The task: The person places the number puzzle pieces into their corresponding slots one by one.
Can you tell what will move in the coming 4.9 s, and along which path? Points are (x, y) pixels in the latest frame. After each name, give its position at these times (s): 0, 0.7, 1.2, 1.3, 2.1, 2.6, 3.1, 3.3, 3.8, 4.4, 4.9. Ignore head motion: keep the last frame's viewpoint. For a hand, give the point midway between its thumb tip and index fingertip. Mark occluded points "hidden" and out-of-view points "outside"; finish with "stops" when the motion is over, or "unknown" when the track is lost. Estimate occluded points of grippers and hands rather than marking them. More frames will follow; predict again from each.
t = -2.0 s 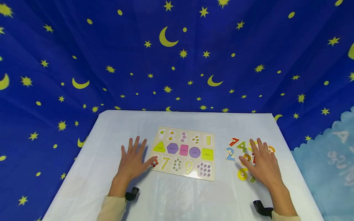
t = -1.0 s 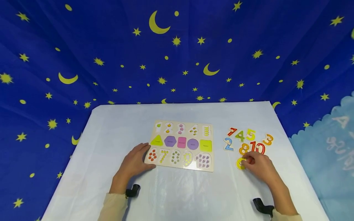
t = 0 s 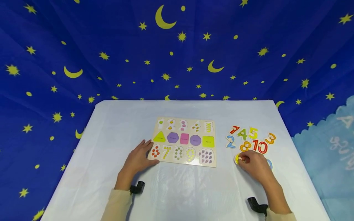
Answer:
yellow number 6 puzzle piece: (238, 158) (228, 155) (222, 154) (221, 153) (206, 154) (197, 153) (191, 151) (188, 151) (180, 151) (168, 153) (160, 151)
right hand: (239, 160) (228, 156) (222, 155) (221, 155) (205, 154) (197, 154) (190, 152) (187, 151) (179, 152) (167, 154) (160, 153)

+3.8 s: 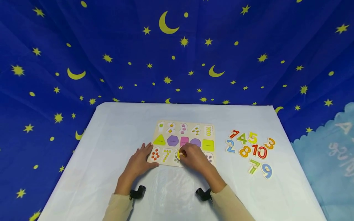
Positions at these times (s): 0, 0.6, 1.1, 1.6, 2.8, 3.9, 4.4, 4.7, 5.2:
yellow number 6 puzzle piece: (180, 154) (168, 155) (160, 154) (155, 154) stops
right hand: (179, 155) (167, 157) (160, 156) (155, 154) (159, 152) (187, 144) (200, 143) (210, 140) (230, 138)

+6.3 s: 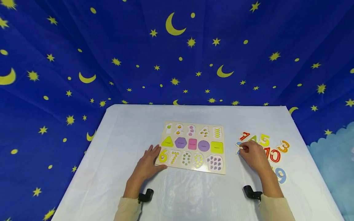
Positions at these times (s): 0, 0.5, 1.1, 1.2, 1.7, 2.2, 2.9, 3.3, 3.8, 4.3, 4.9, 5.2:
blue number 2 puzzle piece: (240, 148) (236, 146) (227, 143) (225, 142) (218, 139) (213, 136) (204, 136) (201, 136) (197, 135) (192, 133) (189, 132) (186, 131)
right hand: (240, 148) (237, 146) (228, 143) (225, 141) (218, 139) (212, 137) (204, 136) (202, 136) (198, 134) (192, 134) (189, 132) (187, 130)

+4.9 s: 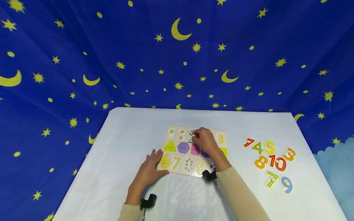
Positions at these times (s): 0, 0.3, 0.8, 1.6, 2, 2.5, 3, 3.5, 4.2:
blue number 2 puzzle piece: (192, 136) (189, 135) (184, 134) stops
right hand: (192, 136) (190, 135) (185, 134) (181, 134) (181, 135) (183, 136) (189, 137) (196, 138) (205, 142)

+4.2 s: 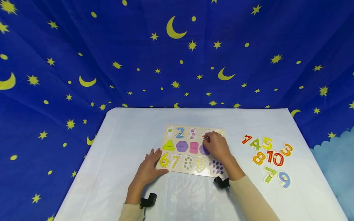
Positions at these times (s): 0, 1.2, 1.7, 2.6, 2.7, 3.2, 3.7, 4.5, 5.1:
orange number 8 puzzle piece: (259, 158) (259, 158) (259, 158) (259, 158) (259, 158) (258, 158) (258, 157) (247, 156) (240, 155)
right hand: (204, 140) (222, 146) (231, 148) (246, 153) (250, 154) (258, 158) (258, 156) (247, 156) (240, 155)

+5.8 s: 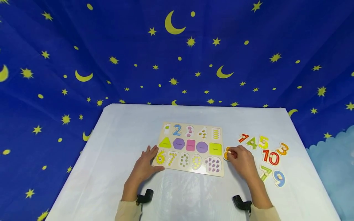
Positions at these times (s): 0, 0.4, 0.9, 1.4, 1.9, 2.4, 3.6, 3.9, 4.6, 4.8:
orange number 8 puzzle piece: (228, 153) (223, 153) (214, 155) (209, 155) (203, 155) (194, 157) (184, 160) stops
right hand: (227, 152) (223, 152) (214, 153) (208, 154) (203, 155) (193, 156) (183, 159) (182, 159) (191, 157) (197, 157)

